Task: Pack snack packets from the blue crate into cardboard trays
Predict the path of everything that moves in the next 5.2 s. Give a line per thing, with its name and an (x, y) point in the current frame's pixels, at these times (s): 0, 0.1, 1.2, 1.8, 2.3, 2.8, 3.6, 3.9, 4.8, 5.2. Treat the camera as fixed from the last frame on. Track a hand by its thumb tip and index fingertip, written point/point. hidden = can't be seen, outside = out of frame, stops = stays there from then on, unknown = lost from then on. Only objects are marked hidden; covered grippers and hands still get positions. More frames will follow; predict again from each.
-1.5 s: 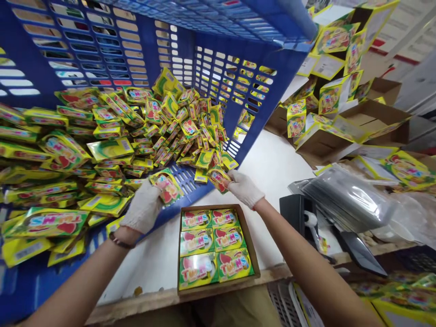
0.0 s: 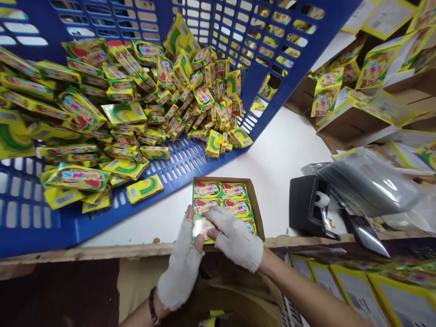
yellow-green snack packet: (144, 189) (144, 189) (209, 184) (207, 204) (207, 209) (204, 207) (211, 201) stops
yellow-green snack packet: (156, 153) (156, 153) (152, 150) (202, 189) (202, 192) (201, 190) hidden hidden hidden hidden
small stack of yellow-green snack packets: (125, 114) (125, 114) (125, 114) (125, 114) (125, 114) (125, 114) (186, 170) (189, 179) (198, 187) (204, 195)
left hand: (199, 236)/(190, 208) (197, 234)/(192, 206) (161, 154)/(160, 152) (192, 193)/(192, 182) (189, 210)/(186, 187) (172, 179)/(168, 163) (181, 170)/(181, 160) (183, 183)/(176, 169) (188, 183)/(180, 177) (199, 180)/(194, 178)
right hand: (210, 229)/(199, 218) (211, 230)/(199, 219) (210, 177)/(205, 176) (212, 204)/(205, 189) (196, 195)/(199, 195) (198, 199)/(199, 206) (194, 180)/(198, 160) (210, 178)/(203, 172) (192, 195)/(190, 189) (203, 188)/(208, 183)

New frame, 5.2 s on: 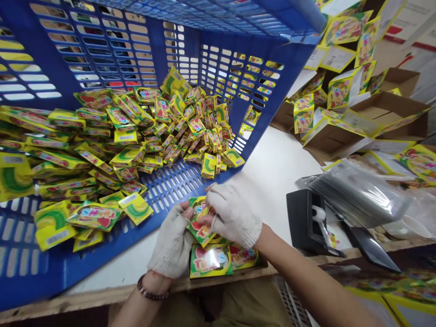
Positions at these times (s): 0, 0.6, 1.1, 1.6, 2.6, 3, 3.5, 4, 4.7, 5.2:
cardboard tray of snack packets: (225, 240) (225, 240) (225, 240) (225, 240) (225, 240) (225, 240) (217, 234) (222, 233) (225, 234) (223, 237)
small stack of yellow-green snack packets: (202, 221) (215, 190) (208, 227) (216, 211) (228, 190) (212, 205) (210, 205) (212, 206) (207, 207) (201, 209)
yellow-green snack packet: (136, 208) (136, 208) (136, 208) (136, 208) (136, 208) (136, 208) (136, 208) (136, 208) (136, 208) (121, 196)
left hand: (197, 206)/(192, 204) (200, 203)/(189, 197) (177, 214)/(180, 200) (200, 222)/(205, 209) (222, 225)/(221, 211) (206, 226)/(207, 220) (190, 218)/(179, 200) (199, 209)/(197, 197) (197, 213)/(193, 200) (136, 206)/(139, 201)
right hand: (201, 214)/(205, 208) (236, 178)/(227, 177) (217, 232)/(202, 211) (224, 212)/(214, 198) (237, 180)/(231, 185) (219, 193)/(221, 198) (225, 191)/(221, 186) (227, 206)/(227, 195) (215, 219)/(221, 202) (226, 215)/(227, 195)

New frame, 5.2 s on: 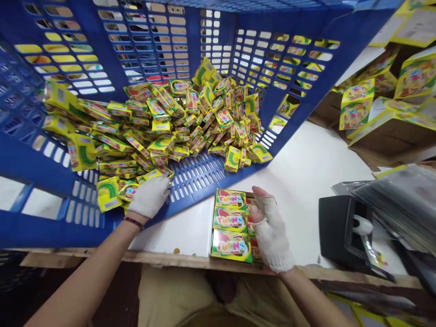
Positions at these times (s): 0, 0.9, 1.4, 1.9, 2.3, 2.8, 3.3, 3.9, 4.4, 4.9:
yellow-green snack packet: (155, 177) (193, 182) (201, 184) (202, 186) (215, 194) (241, 196) (223, 204) (236, 207) (274, 239) hidden
yellow-green snack packet: (129, 191) (129, 191) (129, 191) (152, 205) (193, 211) (200, 169) hidden hidden hidden hidden
left hand: (166, 187)/(168, 183) (185, 191)/(184, 185) (186, 188)/(185, 179) (156, 206)/(157, 194) (206, 209)/(199, 181) (201, 176)/(203, 170) (194, 195)/(202, 187) (228, 223)/(224, 193) (231, 240)/(238, 225) (226, 240)/(235, 230)
right hand: (250, 207)/(252, 188) (209, 203)/(201, 191) (218, 191)/(215, 178) (219, 197)/(213, 185) (211, 198)/(212, 182) (244, 182)/(240, 181) (219, 206)/(218, 195) (241, 216)/(234, 203) (278, 241)/(260, 229) unknown

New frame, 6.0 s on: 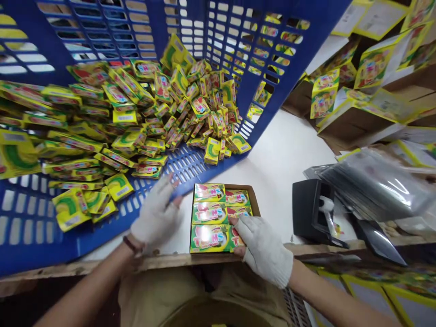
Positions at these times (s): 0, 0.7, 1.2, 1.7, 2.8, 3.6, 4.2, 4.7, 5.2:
yellow-green snack packet: (146, 171) (159, 199) (172, 190) (237, 205) (249, 195) (247, 213) stops
yellow-green snack packet: (213, 151) (213, 151) (213, 151) (213, 151) (213, 151) (215, 155) (215, 151) (237, 193) (247, 189)
left hand: (179, 199)/(179, 185) (160, 205)/(161, 186) (169, 199)/(168, 188) (218, 208)/(219, 196) (229, 199)/(231, 186) (212, 159)/(207, 157) (213, 149)/(215, 150) (225, 203)/(225, 193) (248, 204)/(255, 192)
right hand: (234, 248)/(229, 225) (239, 231)/(232, 217) (240, 213)/(233, 203) (244, 200)/(241, 202) (251, 187)/(247, 183) (241, 194)/(238, 189) (251, 169)/(244, 168) unknown

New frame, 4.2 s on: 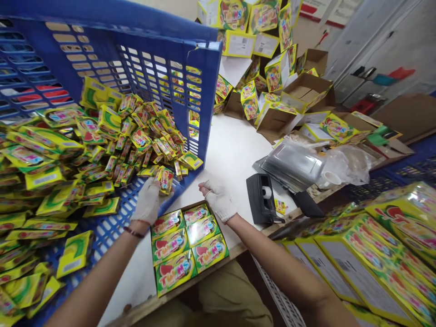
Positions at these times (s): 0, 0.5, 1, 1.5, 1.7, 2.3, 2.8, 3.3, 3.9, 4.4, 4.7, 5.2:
yellow-green snack packet: (165, 181) (192, 215) (201, 207) (203, 209) (203, 206) (192, 214) (204, 207) (206, 205) (204, 209) (191, 211) (194, 212) (200, 212)
left hand: (162, 180)/(166, 178) (184, 228)/(183, 218) (205, 220)/(209, 207) (201, 217)/(203, 214) (199, 217)/(203, 211) (186, 226)/(185, 225) (208, 223)/(209, 213) (210, 217)/(210, 213) (202, 212)/(205, 212) (180, 220)/(183, 216) (186, 224)/(191, 217) (198, 208)/(205, 200)

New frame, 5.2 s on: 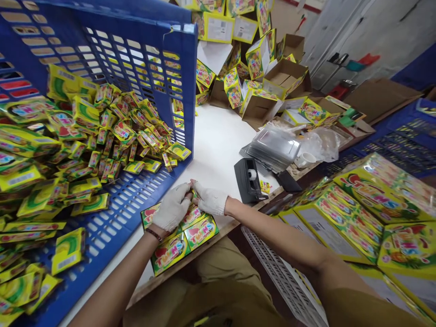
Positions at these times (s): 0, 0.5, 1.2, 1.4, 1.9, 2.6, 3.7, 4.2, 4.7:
left hand: (189, 193)/(195, 186) (195, 199)/(198, 195) (195, 208)/(198, 200) (197, 207)/(201, 200) (199, 208)/(197, 209) (167, 206)/(168, 201) (198, 207)/(197, 191) stops
right hand: (193, 199)/(191, 182) (200, 207)/(197, 195) (204, 213)/(201, 211) (203, 214)/(200, 213) (193, 165)/(187, 155) (194, 188)/(191, 183) unknown

